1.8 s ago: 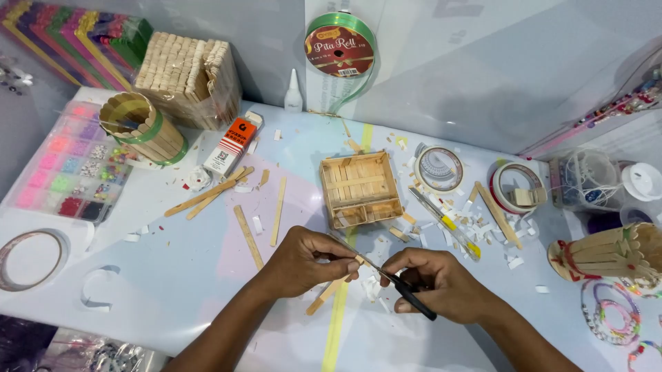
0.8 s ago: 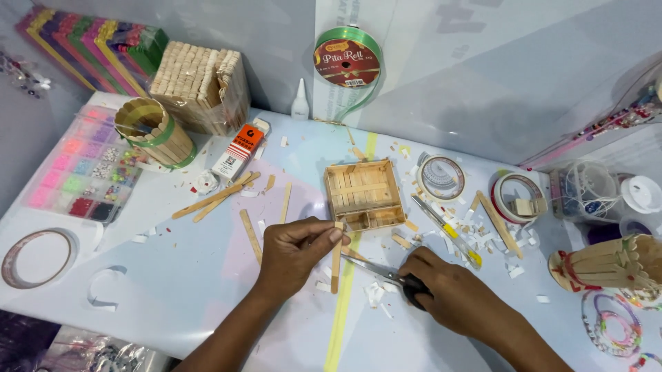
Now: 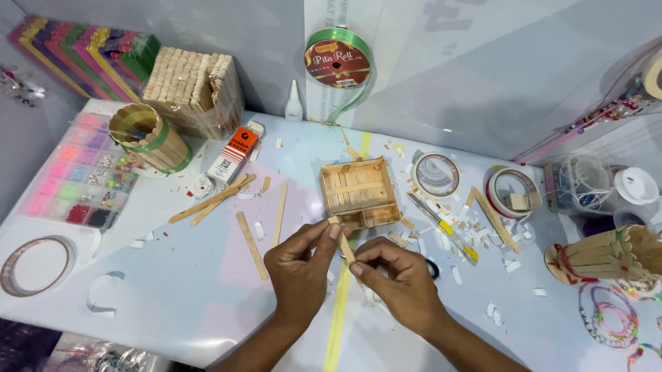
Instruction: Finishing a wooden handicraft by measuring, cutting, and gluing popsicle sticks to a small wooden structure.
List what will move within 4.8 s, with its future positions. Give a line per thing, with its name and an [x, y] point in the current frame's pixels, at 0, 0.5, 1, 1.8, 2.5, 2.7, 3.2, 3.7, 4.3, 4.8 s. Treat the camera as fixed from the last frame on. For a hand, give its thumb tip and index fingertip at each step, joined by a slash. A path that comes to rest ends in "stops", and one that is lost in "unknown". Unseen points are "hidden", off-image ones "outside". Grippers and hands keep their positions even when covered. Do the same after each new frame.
black-handled scissors: [426, 269] [426, 269] [426, 269] [403, 268] [418, 259] [397, 265] [390, 263] [388, 264] stops
cut popsicle stick: [344, 246] [358, 259] [377, 263] [359, 222] [362, 222] [367, 233] [372, 240] [371, 240] [369, 240] [368, 246]
left hand: [338, 231]/[341, 222] [343, 257]/[349, 251] [373, 264]/[375, 275] [346, 229]/[351, 232] [350, 229]/[356, 227] [357, 237]/[364, 239] [364, 245]/[371, 242] [365, 245]/[370, 243] [363, 243]/[370, 240] [366, 248]/[372, 246]
right hand: [353, 267]/[356, 268] [382, 264]/[382, 269] [385, 265]/[382, 259] [422, 288]/[406, 269] [418, 295]/[404, 267] [397, 297]/[381, 275] [390, 293]/[374, 269] [390, 292]/[373, 271] [390, 291]/[374, 268] [389, 297]/[374, 274]

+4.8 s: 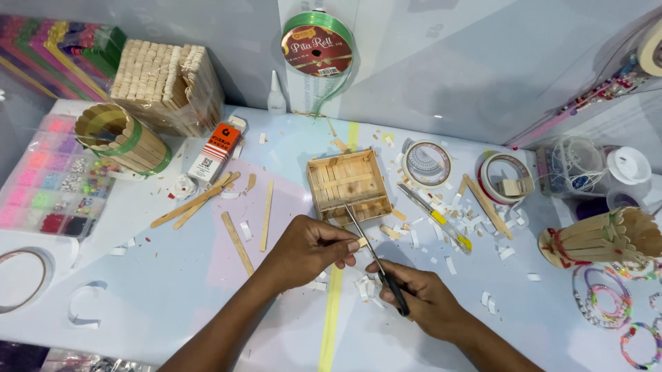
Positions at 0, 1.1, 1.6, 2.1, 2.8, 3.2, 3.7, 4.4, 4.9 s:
black-handled scissors: [378, 263] [413, 267] stops
cut popsicle stick: [359, 243] [303, 186] [302, 186] [299, 188] [285, 206] [330, 215] [354, 225] [375, 225] [391, 213]
cut popsicle stick: hidden hidden hidden [299, 220] [290, 233] [312, 221] [330, 224] [357, 272] [357, 272]
left hand: [356, 246]/[363, 243] [301, 189]/[303, 181] [302, 193]/[297, 179] [310, 197]/[303, 180] [300, 212]/[285, 179] [330, 220]/[321, 184] [352, 231]/[345, 203] [311, 184]/[321, 169] [309, 176]/[311, 162]
right hand: [382, 293]/[367, 270] [355, 199]/[357, 195] [335, 174]/[336, 174] [401, 227]/[402, 226] [354, 248]/[353, 245] [351, 248]/[353, 246] [358, 229]/[353, 229] [388, 207]/[382, 203] [405, 197]/[395, 190]

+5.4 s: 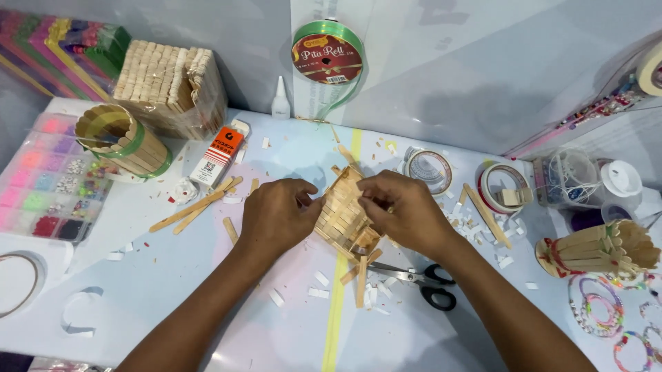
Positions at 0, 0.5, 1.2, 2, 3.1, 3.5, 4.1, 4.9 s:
cut popsicle stick: [357, 194] [340, 194] [336, 197] [340, 199] [337, 199] [336, 200] [334, 201] hidden
left hand: [315, 201]/[310, 190] [316, 197]/[313, 192] [317, 197]/[313, 193] [322, 200]/[318, 195] [320, 201]/[317, 197] stops
right hand: [364, 202]/[357, 188] [349, 202]/[341, 193] [347, 205]/[342, 199] [348, 208]/[349, 209] [346, 208]/[354, 217] [346, 207]/[358, 216] [347, 207]/[358, 216] [343, 201]/[343, 211]

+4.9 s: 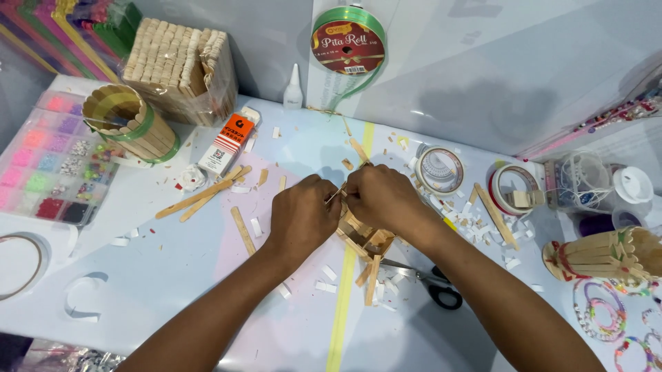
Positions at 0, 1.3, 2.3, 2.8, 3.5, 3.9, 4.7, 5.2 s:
cut popsicle stick: hidden [350, 201] [366, 209] hidden hidden hidden hidden hidden
cut popsicle stick: [372, 280] [372, 280] [374, 275] [402, 209] [368, 168] [389, 183] [360, 203] [368, 205]
left hand: [333, 198]/[331, 195] [337, 198]/[333, 194] [332, 198]/[334, 194] [336, 197]/[331, 185] [360, 206]/[344, 164] [383, 227]/[379, 250] [352, 215]/[358, 200] [337, 196]/[333, 188]
right hand: [357, 197]/[356, 207] [364, 208]/[360, 212] [370, 284]/[379, 290] [387, 203]/[384, 196] [371, 185]/[369, 182] [389, 192]/[387, 190] [371, 203]/[372, 200] [372, 208]/[374, 205]

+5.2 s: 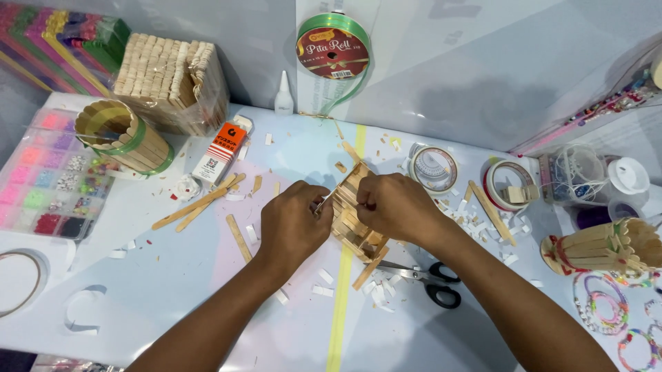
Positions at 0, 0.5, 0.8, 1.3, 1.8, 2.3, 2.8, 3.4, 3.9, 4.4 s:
cut popsicle stick: [370, 268] [370, 268] [370, 268] [370, 268] [365, 270] [365, 270] [366, 260] [377, 256] [351, 198] [345, 197]
right hand: [364, 210]/[366, 207] [364, 213]/[366, 211] [362, 215]/[364, 213] [377, 248]/[368, 251] [379, 269]/[374, 265] [375, 268]/[380, 267] [377, 267]/[371, 259] [380, 262]/[380, 265] [360, 195]/[356, 195] [355, 197]/[355, 197]

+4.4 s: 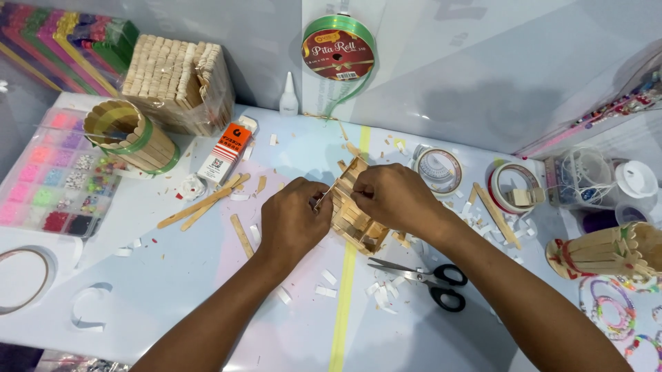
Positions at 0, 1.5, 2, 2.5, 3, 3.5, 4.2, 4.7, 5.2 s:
popsicle-stick box with compartments: [363, 206] [364, 206] [364, 206] [365, 207] [363, 207] [362, 207] [390, 215] [373, 226] [364, 220]
left hand: [326, 196]/[322, 190] [326, 196]/[324, 190] [326, 196]/[323, 190] [327, 194]/[323, 190] [327, 194]/[322, 190] [313, 194]/[317, 189] [299, 170]/[324, 176] [336, 192]/[336, 177] [360, 213]/[356, 196]
right hand: [360, 197]/[359, 197] [359, 199]/[362, 202] [359, 201]/[361, 205] [366, 205]/[364, 209] [364, 206]/[366, 205] [386, 184]/[385, 178] [388, 186]/[383, 190] [383, 194]/[382, 196] [375, 187]/[372, 179]

